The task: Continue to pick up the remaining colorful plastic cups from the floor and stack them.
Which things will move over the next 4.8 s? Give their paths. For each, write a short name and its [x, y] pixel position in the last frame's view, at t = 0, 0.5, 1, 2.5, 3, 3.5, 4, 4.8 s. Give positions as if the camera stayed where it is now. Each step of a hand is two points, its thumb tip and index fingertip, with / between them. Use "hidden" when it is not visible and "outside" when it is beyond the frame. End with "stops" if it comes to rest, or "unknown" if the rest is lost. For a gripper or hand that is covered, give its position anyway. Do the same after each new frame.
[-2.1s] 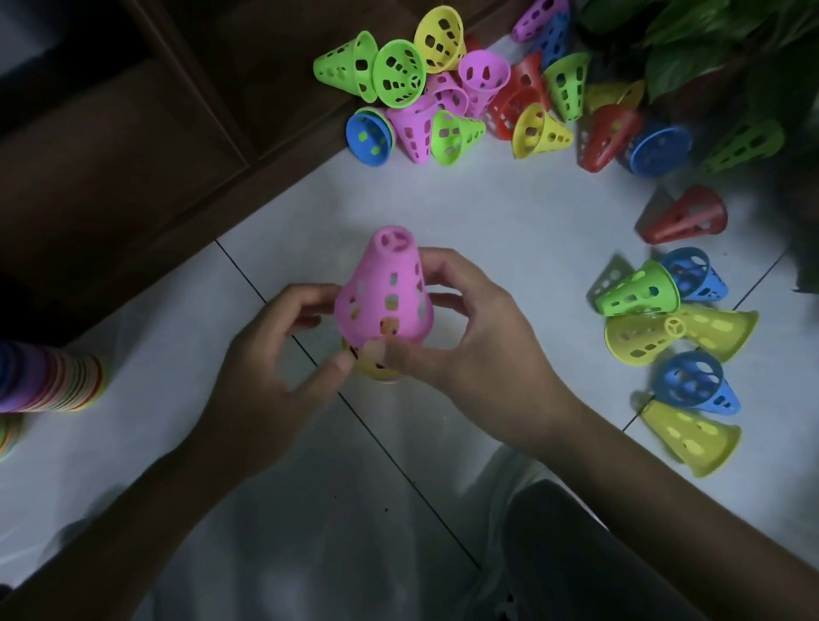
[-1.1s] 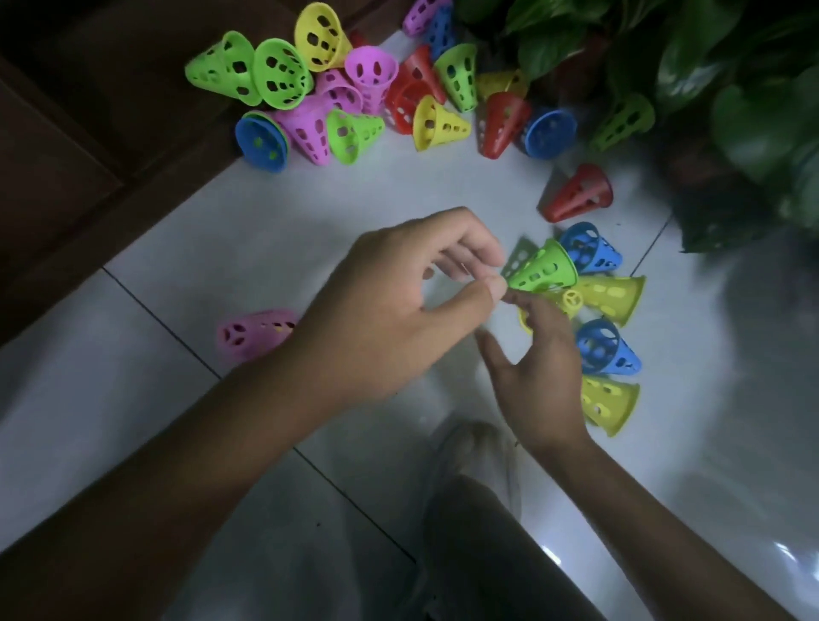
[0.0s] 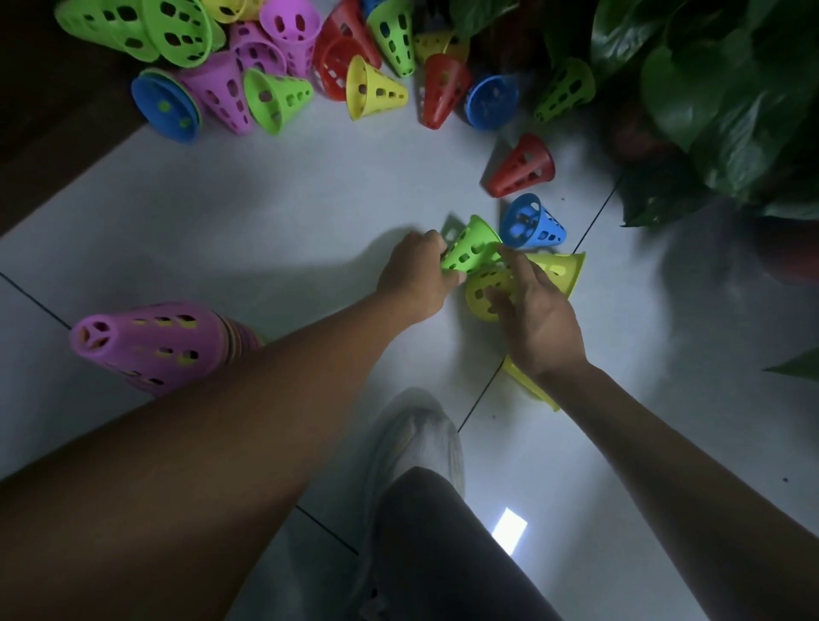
green perforated cup: [471, 246] [411, 205] [22, 180] hidden hidden hidden hidden hidden
yellow perforated cup: [489, 292] [435, 284] [329, 289] [156, 338] [152, 347] stops
yellow perforated cup: [527, 382] [527, 382] [527, 382] [527, 382] [527, 382] [527, 382] [537, 376] [468, 346]
blue perforated cup: [541, 326] [541, 326] [541, 326] [541, 326] [541, 326] [541, 326] [538, 324] [463, 278]
left hand: [462, 277]/[442, 260] [391, 215]/[370, 195] [38, 164]/outside outside [265, 434]/[270, 421] [481, 368]/[473, 361] [543, 381]/[515, 356] [456, 349]/[441, 327]
right hand: [494, 294]/[499, 248] [429, 293]/[471, 212] [320, 298]/[361, 239] [86, 373]/[112, 309] [366, 378]/[370, 346] [563, 346]/[565, 332] [590, 317]/[575, 312] [505, 258]/[481, 274]

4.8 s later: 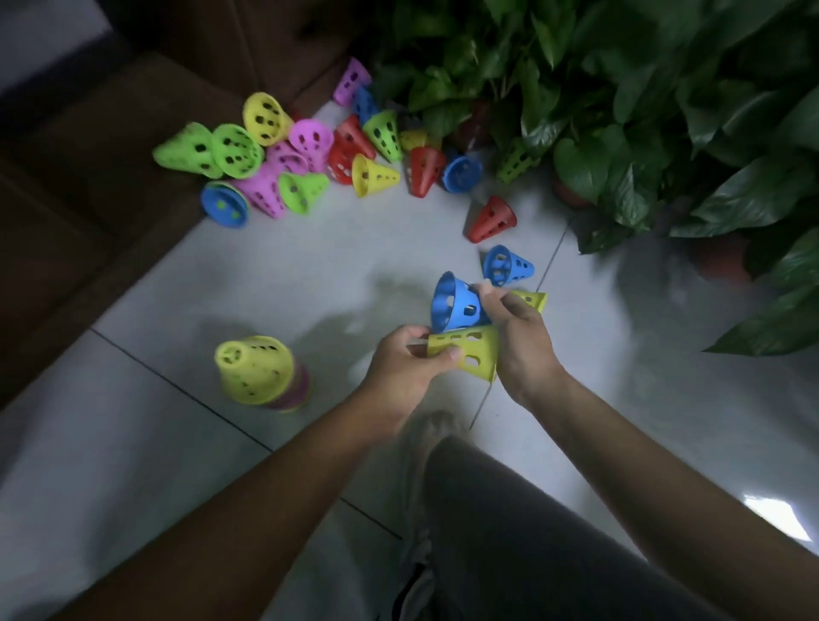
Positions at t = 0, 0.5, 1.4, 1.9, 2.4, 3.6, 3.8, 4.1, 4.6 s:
yellow perforated cup: [466, 351] [254, 260] [226, 383] hidden hidden hidden hidden hidden hidden
blue perforated cup: [456, 303] [344, 127] [259, 307] [241, 362] [254, 369] stops
green perforated cup: [187, 151] [187, 151] [187, 151] [187, 151] [187, 151] [196, 153] [202, 162] [211, 165] [189, 176]
green perforated cup: [237, 151] [237, 151] [237, 151] [237, 151] [237, 151] [237, 151] [232, 159] [239, 173] [260, 193]
left hand: [457, 354]/[445, 340] [256, 264]/[226, 241] [185, 369]/[168, 341] [49, 358]/[45, 340] outside [173, 151]/[150, 97] [180, 169]/[156, 112] [190, 226]/[174, 175] [195, 223]/[166, 198]
right hand: [482, 286]/[469, 300] [306, 51]/[339, 81] [186, 301]/[228, 247] [189, 373]/[193, 318] [110, 199]/[139, 168] [230, 153]/[207, 97] [231, 167]/[216, 120] [274, 202]/[253, 171] [270, 196]/[232, 170]

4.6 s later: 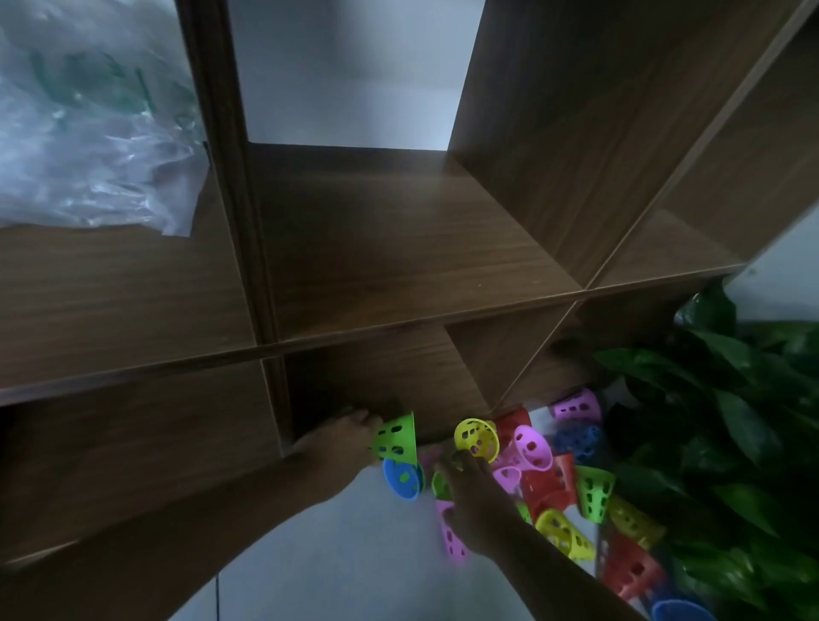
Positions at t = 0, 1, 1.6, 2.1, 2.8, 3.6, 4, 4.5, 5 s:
green perforated cup: [395, 439] outside outside outside outside hidden hidden hidden hidden
green perforated cup: [442, 484] [445, 588] outside outside outside outside outside stops
pink perforated cup: [452, 534] [452, 534] [452, 534] [452, 534] [452, 534] [452, 534] [322, 557] [187, 581] [194, 606]
left hand: [372, 499]/[366, 457] outside outside outside outside outside outside outside outside/[166, 610]
right hand: [451, 501]/[432, 450] [487, 580]/[474, 566] outside outside outside outside outside [388, 556]/[413, 508] [384, 483]/[408, 447]

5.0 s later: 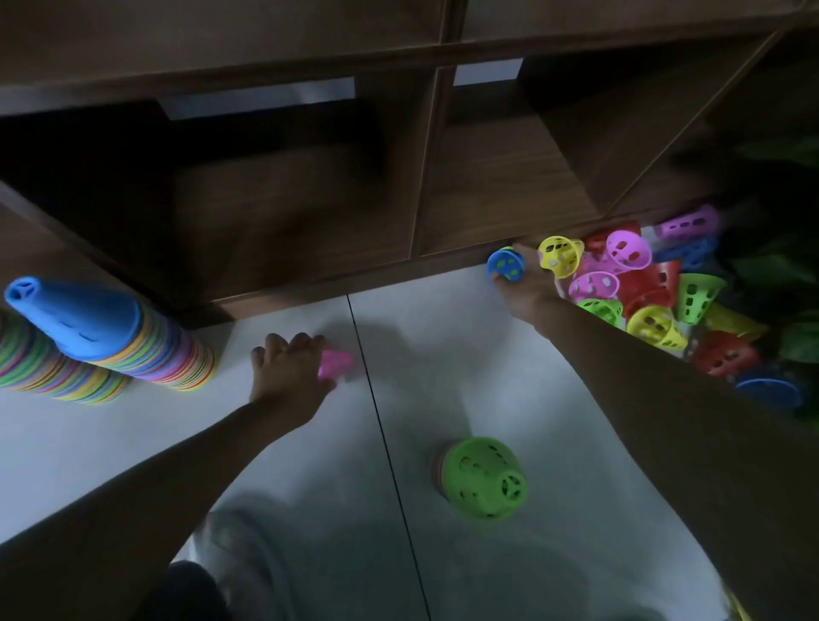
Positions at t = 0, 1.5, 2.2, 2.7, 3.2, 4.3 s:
pink perforated cup: [334, 365] [443, 459] [478, 385] [693, 463] hidden hidden
nested blue, green and pink cups: [507, 265] [469, 374] [463, 386] [499, 342] [624, 376] [474, 470]
left hand: [337, 374]/[328, 347] [423, 380]/[398, 384] [452, 369]/[454, 382] [513, 333]/[491, 339] [605, 566]/[541, 473] [440, 448]/[428, 419]
right hand: [492, 275]/[513, 248] [513, 356]/[537, 348] [457, 355]/[476, 361] [498, 307]/[484, 321] [653, 384]/[646, 340] [464, 544]/[501, 452]

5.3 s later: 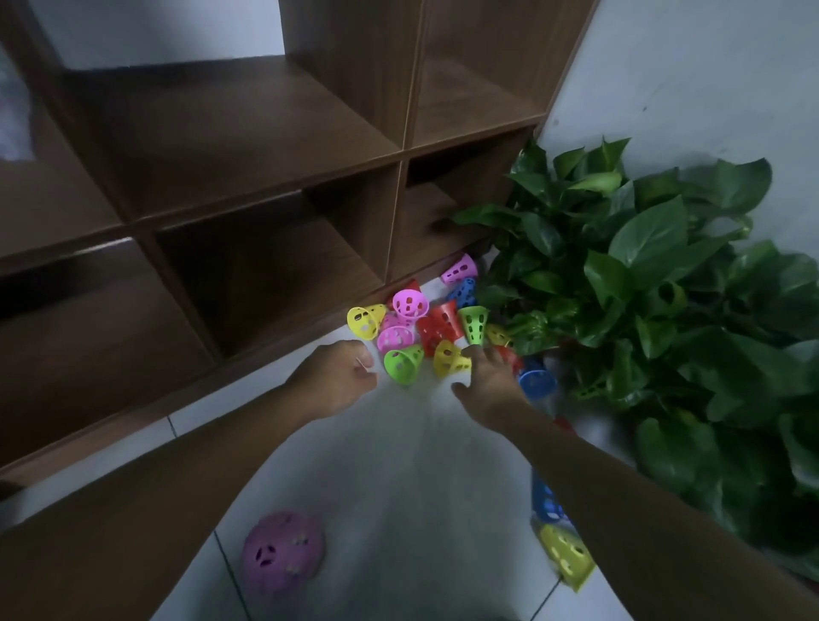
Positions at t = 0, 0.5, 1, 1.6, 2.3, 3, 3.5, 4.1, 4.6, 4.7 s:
green perforated cup: [403, 364] [421, 352] [411, 377] [379, 376] [313, 406] outside hidden hidden hidden hidden
red perforated cup: [509, 359] [497, 364] [485, 370] [478, 402] [454, 444] [423, 564] [366, 597] [324, 585] [255, 591] [265, 600]
yellow perforated cup: [496, 335] [496, 335] [491, 334] [481, 368] [457, 395] [426, 485] [372, 482] [396, 524] [405, 510] [395, 510]
blue perforated cup: [536, 382] [536, 382] [536, 382] [533, 380] [501, 372] stops
left hand: [379, 376]/[371, 366] [425, 369]/[412, 342] [416, 393]/[399, 369] [390, 396]/[369, 374] [355, 410]/[325, 406] outside/[271, 542] outside/[343, 552] outside/[295, 553] [265, 585]/[243, 530] [279, 585]/[251, 513]
right hand: [457, 384]/[465, 350] [486, 355]/[492, 341] [467, 361]/[483, 347] [468, 381]/[485, 378] [432, 433]/[466, 382] [380, 543]/[441, 462] [333, 544]/[374, 484] [369, 499]/[363, 502] [375, 533]/[395, 511] [362, 541]/[380, 509]

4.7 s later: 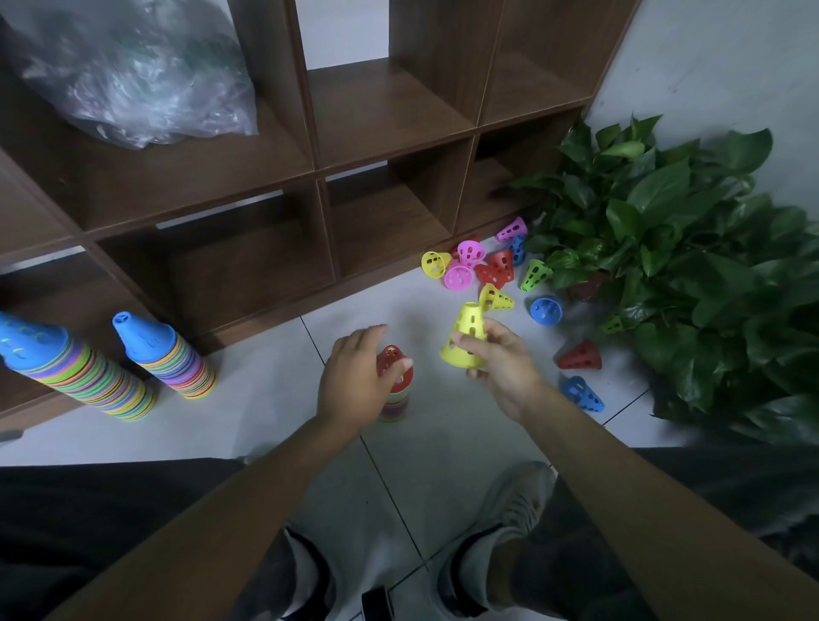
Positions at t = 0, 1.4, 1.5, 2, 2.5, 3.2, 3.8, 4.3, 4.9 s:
yellow perforated cup: [466, 335] [389, 374] stops
yellow perforated cup: [435, 264] [435, 264] [435, 264] [435, 264] [443, 254] [439, 259] [425, 279] [409, 255] [365, 279]
pink perforated cup: [458, 277] [458, 277] [458, 277] [458, 277] [461, 274] [463, 286] [440, 311] [436, 274] [401, 310]
yellow perforated cup: [495, 298] [495, 298] [495, 298] [495, 298] [487, 291] [487, 295] [484, 302] [486, 298] [478, 319]
left hand: [405, 356]/[387, 328] [412, 325]/[403, 310] [417, 312]/[409, 299] [448, 285]/[439, 263] [468, 271]/[455, 252] [473, 271]/[440, 266] [455, 305]/[426, 292] [447, 267]/[419, 285] [420, 314]/[393, 305]
right hand: [450, 336]/[459, 327] [446, 350]/[454, 326] [454, 339]/[465, 314] [472, 298]/[496, 274] [479, 278]/[502, 266] [475, 281]/[501, 279] [471, 286]/[494, 283] [475, 278]/[500, 268] [453, 291]/[486, 278]

